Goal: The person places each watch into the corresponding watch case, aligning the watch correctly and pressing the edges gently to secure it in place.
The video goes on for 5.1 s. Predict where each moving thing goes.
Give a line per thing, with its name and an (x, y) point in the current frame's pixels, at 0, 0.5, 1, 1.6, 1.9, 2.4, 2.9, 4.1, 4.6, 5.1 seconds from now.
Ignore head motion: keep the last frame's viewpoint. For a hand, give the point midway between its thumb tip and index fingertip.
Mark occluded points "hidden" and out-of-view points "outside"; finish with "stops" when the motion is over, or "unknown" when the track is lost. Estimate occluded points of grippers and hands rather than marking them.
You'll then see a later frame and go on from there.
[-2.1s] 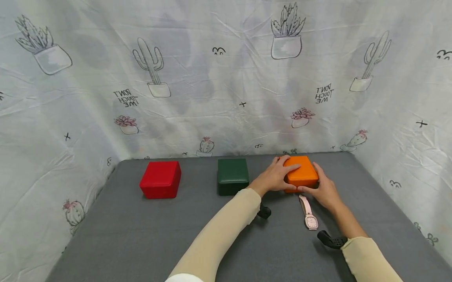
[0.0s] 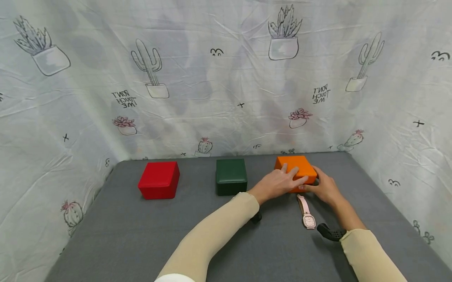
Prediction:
left hand: (299, 181) (300, 175) (299, 167) (301, 159) (300, 159) (300, 160) (297, 156) (298, 155) (297, 169) (297, 180)

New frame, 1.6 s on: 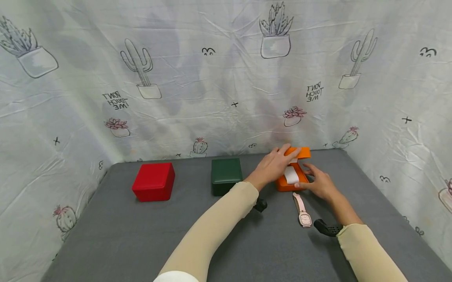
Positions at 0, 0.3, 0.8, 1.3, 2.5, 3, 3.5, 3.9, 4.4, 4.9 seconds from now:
left hand: (295, 158) (295, 158) (294, 158) (291, 155) (292, 153) (292, 167) (292, 179) (291, 179) (296, 173) (289, 181)

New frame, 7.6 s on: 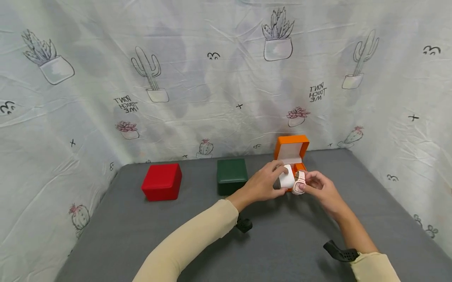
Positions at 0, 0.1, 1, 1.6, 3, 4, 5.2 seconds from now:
pink wristwatch: (299, 185) (298, 184) (293, 179) (292, 180) (289, 181) (291, 180) (296, 176)
right hand: (302, 184) (301, 182) (296, 174) (292, 171) (286, 179) (290, 177) (296, 175)

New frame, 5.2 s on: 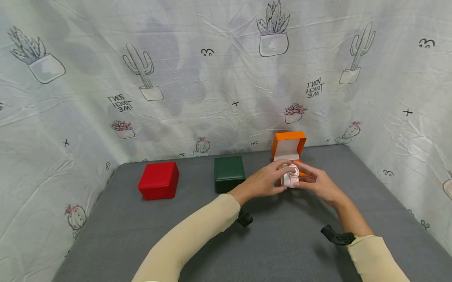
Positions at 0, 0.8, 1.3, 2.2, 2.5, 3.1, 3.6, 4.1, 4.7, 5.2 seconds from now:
left hand: (291, 181) (293, 173) (295, 173) (296, 172) (296, 172) (296, 173) (295, 172) (295, 165) (292, 152) (292, 150)
right hand: (293, 173) (300, 170) (302, 173) stops

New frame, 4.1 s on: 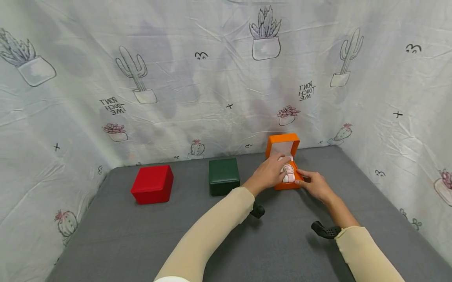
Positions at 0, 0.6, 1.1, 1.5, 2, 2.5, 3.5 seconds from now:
left hand: (289, 167) (286, 153) (285, 152) (287, 153) (289, 157) (289, 167) (290, 184)

